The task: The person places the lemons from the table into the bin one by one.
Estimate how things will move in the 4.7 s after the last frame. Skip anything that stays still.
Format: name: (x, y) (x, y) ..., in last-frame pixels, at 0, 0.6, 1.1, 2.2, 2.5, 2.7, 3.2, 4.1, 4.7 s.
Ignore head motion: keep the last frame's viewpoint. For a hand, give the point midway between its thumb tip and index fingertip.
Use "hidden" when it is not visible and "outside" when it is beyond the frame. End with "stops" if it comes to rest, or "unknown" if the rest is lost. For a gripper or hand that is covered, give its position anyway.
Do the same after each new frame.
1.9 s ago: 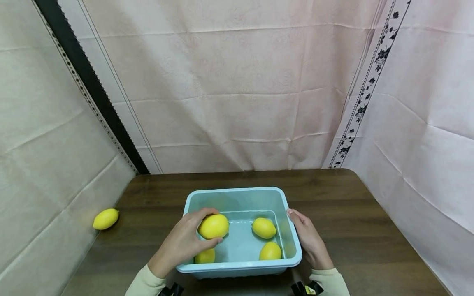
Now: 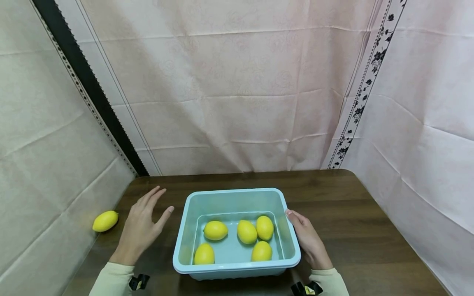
yellow lemon: (105, 221) (105, 221) hidden hidden (113, 220) (120, 222) (130, 225) (143, 219) (147, 216)
left hand: (167, 199) (151, 200) (137, 200) (122, 211) (119, 216) (124, 218) (134, 221) (147, 215) (156, 209)

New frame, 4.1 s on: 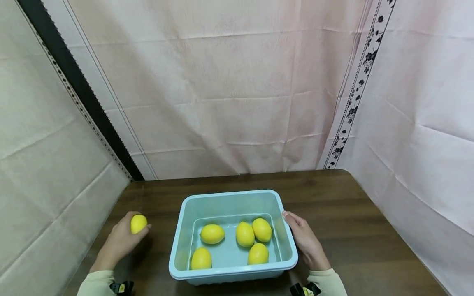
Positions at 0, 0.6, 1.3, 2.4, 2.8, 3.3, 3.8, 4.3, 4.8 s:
yellow lemon: (138, 224) (142, 221) (150, 215) (166, 212) (173, 215) (188, 219) (196, 218) (205, 219) (211, 221)
left hand: (143, 220) (152, 214) (154, 211) (169, 210) (178, 212) (192, 219) (201, 218) (210, 219) (215, 221)

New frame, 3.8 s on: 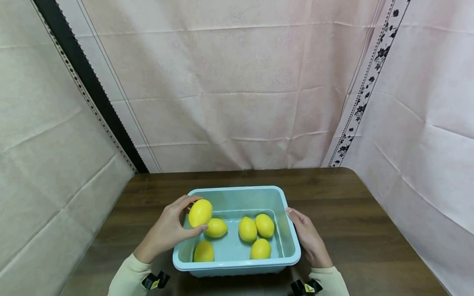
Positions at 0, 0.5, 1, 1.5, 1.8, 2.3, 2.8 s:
yellow lemon: (200, 214) (209, 215) (214, 217) (214, 218) (215, 230) (233, 245) (233, 245)
left hand: (204, 213) (214, 215) (219, 217) stops

